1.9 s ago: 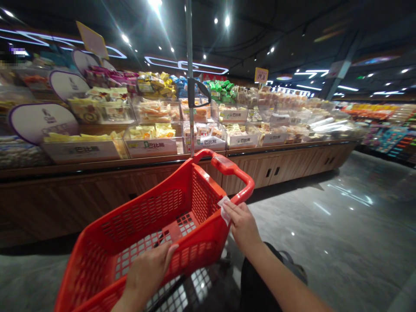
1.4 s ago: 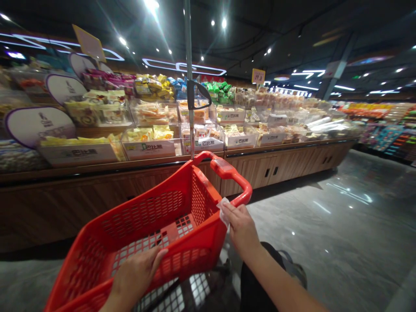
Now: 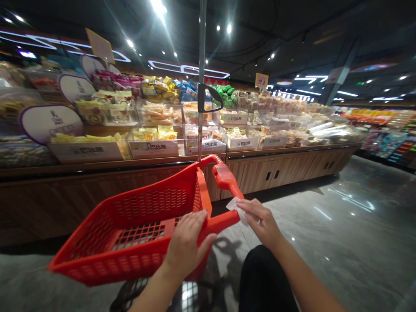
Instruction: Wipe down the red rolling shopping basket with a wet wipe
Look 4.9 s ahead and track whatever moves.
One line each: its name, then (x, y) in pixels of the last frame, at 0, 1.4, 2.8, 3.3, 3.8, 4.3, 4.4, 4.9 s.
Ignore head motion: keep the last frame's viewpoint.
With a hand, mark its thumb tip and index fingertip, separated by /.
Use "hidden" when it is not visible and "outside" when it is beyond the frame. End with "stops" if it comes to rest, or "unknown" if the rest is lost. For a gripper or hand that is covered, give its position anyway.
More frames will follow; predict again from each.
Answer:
red rolling shopping basket: (155, 231) (161, 224) (172, 221) stops
white wet wipe: (237, 208) (225, 198) (225, 205) (236, 199) (224, 204) (219, 205) (223, 207) (212, 199)
left hand: (211, 234)/(206, 214) (219, 234)/(213, 225) (204, 260)/(199, 243) (191, 277)/(190, 251) (187, 279)/(187, 253) (179, 279)/(181, 254) (176, 280)/(179, 254) (174, 279)/(178, 253)
right hand: (245, 215)/(236, 206) (234, 203)/(223, 204) (228, 206)/(219, 205) (246, 200)/(239, 193) (240, 218)/(228, 216) (224, 214)/(213, 216) (227, 217)/(217, 218) (218, 205)/(208, 207)

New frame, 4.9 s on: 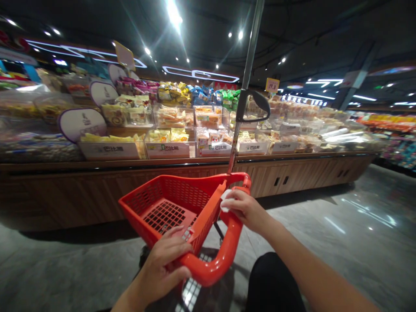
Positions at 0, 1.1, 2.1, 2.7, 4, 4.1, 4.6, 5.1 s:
red rolling shopping basket: (187, 220) (188, 220) (185, 226) (183, 229) (189, 224) (188, 224) (187, 222) (186, 221)
white wet wipe: (226, 200) (238, 213) (230, 222) (220, 210) (231, 217) (233, 216) (243, 206) (241, 209)
left hand: (189, 274)/(193, 250) (231, 268)/(221, 236) (211, 270)/(211, 246) (204, 285)/(208, 257) (198, 283)/(199, 254) (194, 284)/(196, 254) (187, 285)/(190, 252) (182, 287)/(186, 255)
right hand: (231, 206)/(222, 208) (240, 223)/(231, 214) (236, 225)/(225, 221) (223, 209)/(218, 212) (236, 220)/(229, 216) (237, 217)/(230, 214) (241, 204)/(235, 208) (242, 210)/(241, 219)

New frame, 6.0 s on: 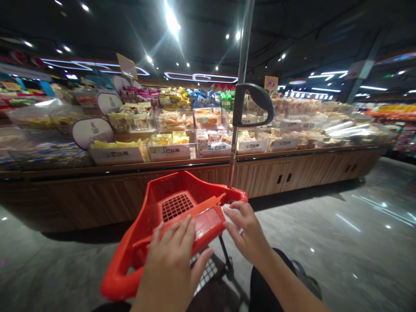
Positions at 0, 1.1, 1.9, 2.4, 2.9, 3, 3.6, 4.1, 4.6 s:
red rolling shopping basket: (180, 215) (180, 218) (180, 222) (180, 223) (180, 225) (181, 225) (186, 220) (190, 218) (192, 217)
white wet wipe: (227, 211) (221, 221) (236, 215) (227, 237) (232, 220) (231, 224) (228, 219) (229, 225) (229, 239)
left hand: (208, 250)/(197, 222) (210, 244)/(198, 222) (195, 261)/(193, 241) (182, 267)/(181, 243) (177, 267)/(178, 245) (174, 266)/(176, 244) (220, 253)/(219, 237) (215, 256)/(216, 241) (209, 263)/(211, 247)
right hand: (230, 222)/(222, 211) (228, 230)/(217, 222) (240, 216)/(233, 217) (236, 241)/(228, 238) (241, 220)/(233, 221) (242, 223)/(233, 224) (235, 218)/(231, 224) (237, 228)/(229, 230) (237, 237)/(227, 239)

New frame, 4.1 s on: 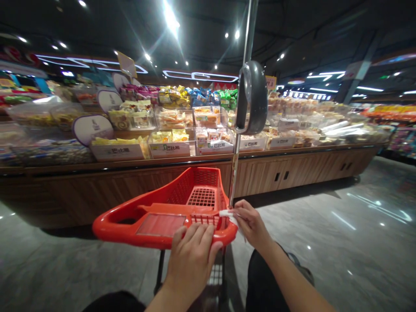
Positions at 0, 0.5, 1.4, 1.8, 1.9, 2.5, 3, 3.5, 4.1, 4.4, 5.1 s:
red rolling shopping basket: (192, 208) (194, 207) (196, 207) (197, 210) (197, 209) (202, 212) (203, 214) (204, 213) (205, 213) (205, 213) (203, 210)
white wet wipe: (228, 214) (228, 227) (219, 246) (222, 246) (231, 236) (217, 243) (225, 228) (214, 215) (197, 229) (207, 221) (194, 229)
left hand: (215, 240)/(216, 229) (209, 246)/(211, 233) (190, 255)/(197, 239) (181, 255)/(189, 240) (177, 254)/(186, 239) (205, 253)/(201, 252) (188, 254)/(186, 253) (183, 252)/(181, 250) (172, 249)/(172, 247) (169, 249)/(169, 244) (173, 245)/(162, 252)
right hand: (236, 217)/(228, 219) (235, 225)/(226, 226) (227, 242)/(218, 235) (231, 237)/(222, 233) (238, 229)/(230, 225) (218, 235)/(210, 228) (226, 216)/(220, 217) (221, 213)/(220, 213) (201, 232)/(196, 228) (214, 227)/(204, 229) (207, 233)/(197, 234)

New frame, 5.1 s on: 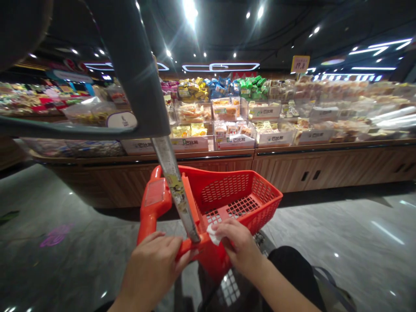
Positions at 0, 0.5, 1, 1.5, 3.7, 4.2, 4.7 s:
red rolling shopping basket: (223, 212) (225, 211) (228, 213) (231, 213) hidden hidden (229, 213)
white wet wipe: (214, 232) (213, 230) (188, 217) (188, 207) hidden hidden (190, 175)
left hand: (192, 248)/(181, 253) (186, 243)/(174, 245) (185, 240)/(184, 231) (191, 236)/(179, 235) unknown
right hand: (227, 238)/(217, 239) (225, 234)/(215, 237) (194, 212)/(186, 217) (194, 206)/(187, 211) unknown

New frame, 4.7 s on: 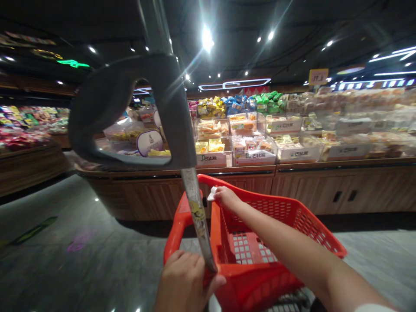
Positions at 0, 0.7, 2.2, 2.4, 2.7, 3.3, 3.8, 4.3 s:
white wet wipe: (213, 193) (211, 229) outside outside outside outside outside outside
left hand: (220, 274)/(207, 273) (221, 273)/(208, 272) outside unknown
right hand: (210, 202)/(209, 200) (216, 237)/(213, 245) outside outside (249, 308)/outside outside/(256, 303) outside outside

